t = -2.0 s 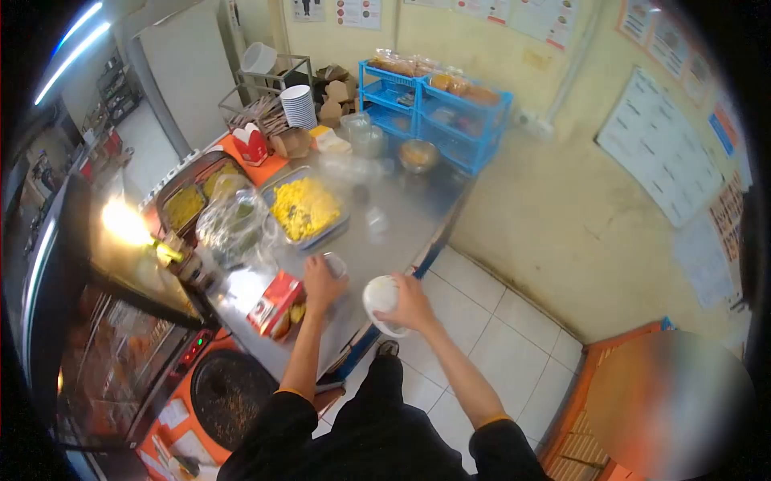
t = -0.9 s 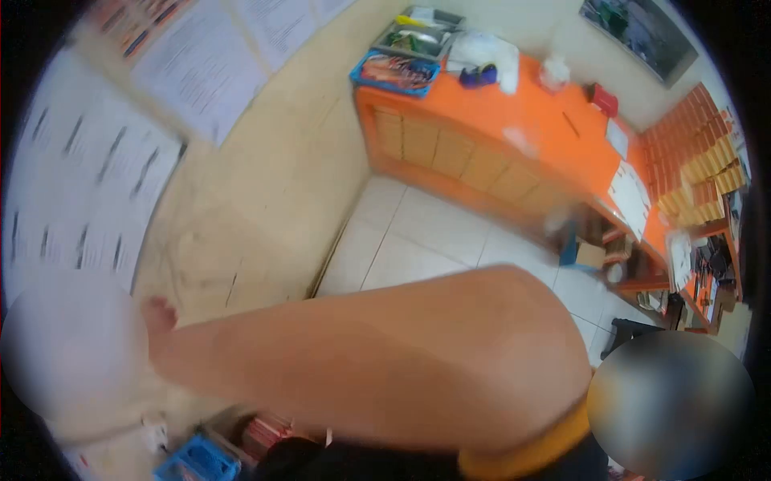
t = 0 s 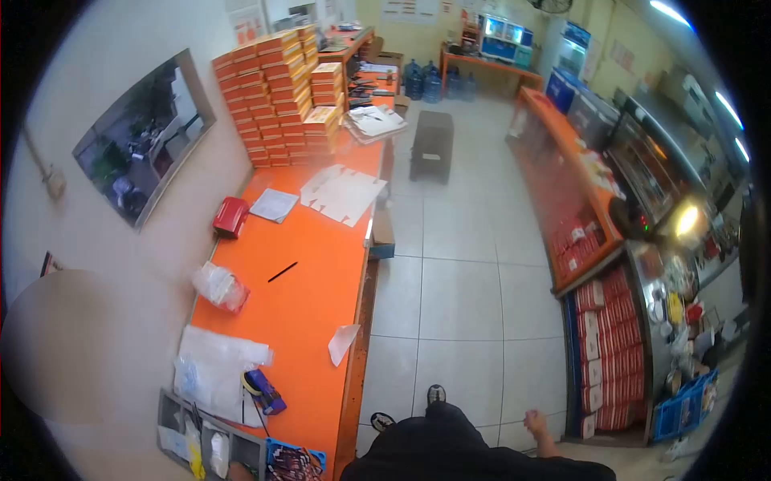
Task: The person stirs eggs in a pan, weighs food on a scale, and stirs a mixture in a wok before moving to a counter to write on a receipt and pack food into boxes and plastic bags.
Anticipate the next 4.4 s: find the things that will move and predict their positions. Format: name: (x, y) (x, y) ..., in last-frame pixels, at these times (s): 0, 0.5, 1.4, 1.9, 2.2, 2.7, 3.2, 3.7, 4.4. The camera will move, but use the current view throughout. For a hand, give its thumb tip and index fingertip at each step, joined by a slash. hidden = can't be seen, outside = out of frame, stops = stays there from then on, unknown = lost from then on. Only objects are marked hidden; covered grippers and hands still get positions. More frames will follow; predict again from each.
bunch of sauce sachets: hidden hidden (472, 188) (459, 116) (444, 94) (429, 75) (428, 87) (430, 104) (434, 175)
left hand: (238, 463)/(237, 465) (200, 451)/(200, 455) (473, 195)/(464, 194) (459, 114)/(454, 116) (444, 92)/(439, 94) (430, 72)/(425, 75) (429, 86)/(427, 88) (428, 102)/(429, 106) (497, 209)/(493, 218)
right hand: (526, 409)/(526, 409) (490, 441)/(488, 445) (480, 183)/(476, 180) (466, 116)/(465, 115) (449, 95)/(447, 96) (432, 76)/(431, 77) (430, 84)/(425, 87) (428, 101)/(426, 105) (436, 175)/(430, 178)

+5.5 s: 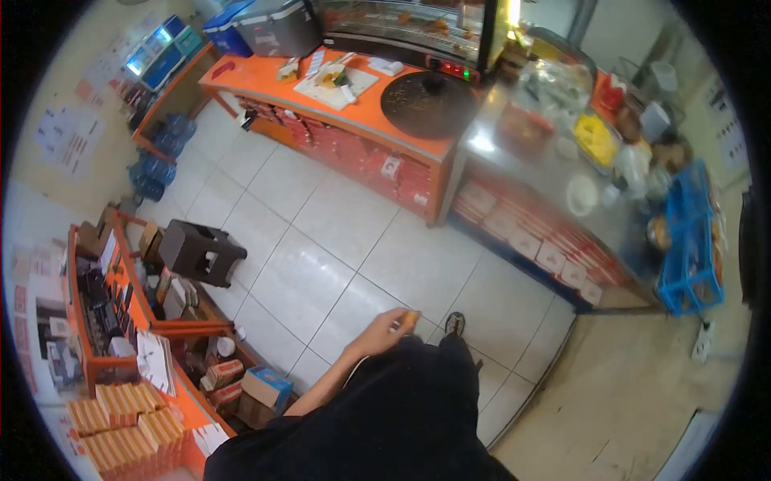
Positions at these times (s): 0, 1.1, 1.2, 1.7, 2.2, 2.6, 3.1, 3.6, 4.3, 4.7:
single sauce sachet: (408, 320) (265, 83) (272, 76) (279, 79) (285, 81) (290, 83) hidden hidden hidden hidden
green and white food box: (288, 71) (288, 71) (288, 71) (288, 71) (288, 71) (293, 75) (294, 76) (334, 119) (300, 446) outside
green and white food box: (331, 75) (331, 75) (331, 75) (331, 75) (331, 75) (354, 85) (328, 89) (294, 192) (267, 431) (248, 477)
white paper receipt: hidden outside outside outside (277, 67) (274, 92) (274, 96) (276, 176) (325, 413) outside
left hand: (413, 323)/(413, 314) (268, 82)/(269, 82) (274, 76)/(275, 74) (293, 24)/(299, 21) (275, 61)/(275, 53) (282, 82)/(282, 86) (281, 83)/(279, 85) (318, 111)/(323, 110) (318, 438)/(325, 433) outside
right hand: (465, 418)/(464, 419) (324, 72)/(324, 70) (324, 68)/(327, 64) outside (280, 66)/(285, 70) (347, 90)/(351, 98) (313, 103)/(316, 108) (266, 209)/(270, 212) (244, 407)/(252, 404) (242, 463)/(248, 460)

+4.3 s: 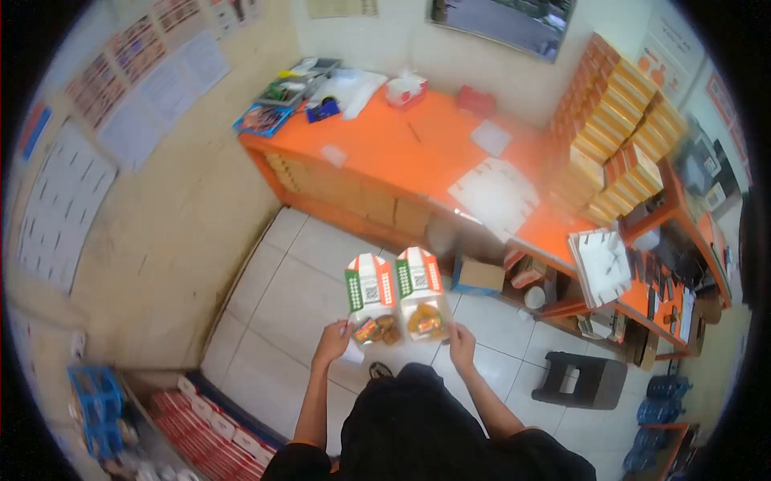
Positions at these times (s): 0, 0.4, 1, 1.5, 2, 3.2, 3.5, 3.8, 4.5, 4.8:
small clear plastic container: hidden hidden hidden hidden hidden outside outside outside (275, 381) (426, 257)
red meal box: outside outside outside outside outside outside outside outside (224, 414) (295, 259)
green and white food box: (372, 301) (410, 184) (416, 157) (421, 148) stops
green and white food box: (422, 296) (453, 184) (459, 176) stops
white paper receipt: (352, 351) (381, 214) (388, 165) stops
left hand: (351, 322)/(350, 324) (392, 190)/(390, 193) (398, 155)/(396, 162) (401, 164)/(404, 147) unknown
right hand: (451, 323)/(446, 324) (461, 206)/(458, 212) (424, 179)/(426, 186) (416, 172)/(425, 177) (357, 259)/(367, 270) outside outside outside (272, 393)/(276, 375) (412, 262)/(432, 256)

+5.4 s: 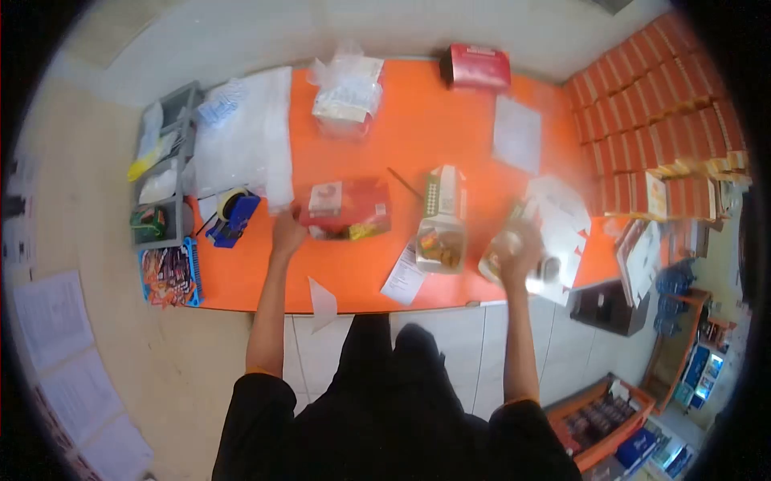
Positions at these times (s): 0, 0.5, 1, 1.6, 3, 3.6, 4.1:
red meal box: (346, 208) (352, 185) (343, 190) (343, 190) (343, 190) (352, 183) (352, 184)
white paper receipt: (406, 274) (406, 274) (406, 283) (385, 272) stops
black pen: (405, 183) (408, 150) (475, 354) (400, 296) (402, 282) (429, 215) (407, 303)
left hand: (302, 212)/(304, 196) (318, 132)/(313, 128) (400, 282)/(408, 262) (381, 290)/(380, 255) stops
right hand: (501, 235)/(515, 225) (406, 161)/(414, 157) (474, 337)/(476, 338) (391, 284)/(397, 281) (385, 263)/(386, 260) (416, 199)/(410, 192) (395, 289)/(400, 290)

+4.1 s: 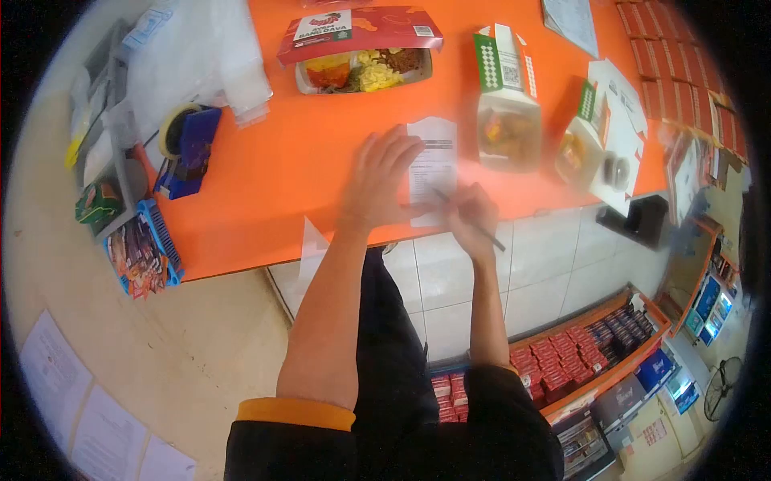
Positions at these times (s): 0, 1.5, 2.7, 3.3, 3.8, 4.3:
black pen: (469, 219) (317, 56) (450, 130) (490, 206) (492, 219) (548, 248)
right hand: (447, 199)/(456, 200) (405, 67)/(416, 66) (422, 116)/(429, 108) (456, 188)/(463, 182) (447, 199)/(455, 198) (510, 205)/(512, 207)

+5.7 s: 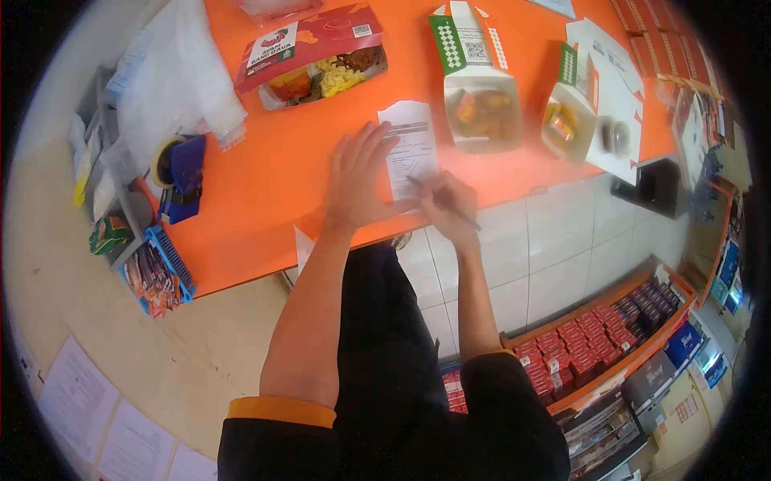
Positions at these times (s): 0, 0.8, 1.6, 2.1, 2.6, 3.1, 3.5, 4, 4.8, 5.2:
green and white food box: (570, 106) (570, 106) (570, 106) (570, 106) (570, 106) (570, 106) (570, 106) (548, 108) (558, 131) (556, 125)
black pen: (443, 202) (443, 206) (357, 143) stops
left hand: (414, 199)/(396, 137) (413, 197)/(395, 137) (409, 198)/(383, 128) (244, 68)/(237, 52) (280, 110)/(260, 63) (276, 106)/(272, 86) (295, 242)/(269, 236) (539, 32)/outside (561, 142)/(568, 108) (561, 151)/(562, 139)
right hand: (424, 189)/(429, 189) (419, 192)/(425, 192) (401, 96)/(415, 41) (387, 36)/(363, 1) (375, 89)/(363, 27) (373, 76)/(357, 43) (484, 95)/(501, 56) (586, 79)/(603, 85) (586, 162)/(587, 112) (574, 157)/(573, 109)

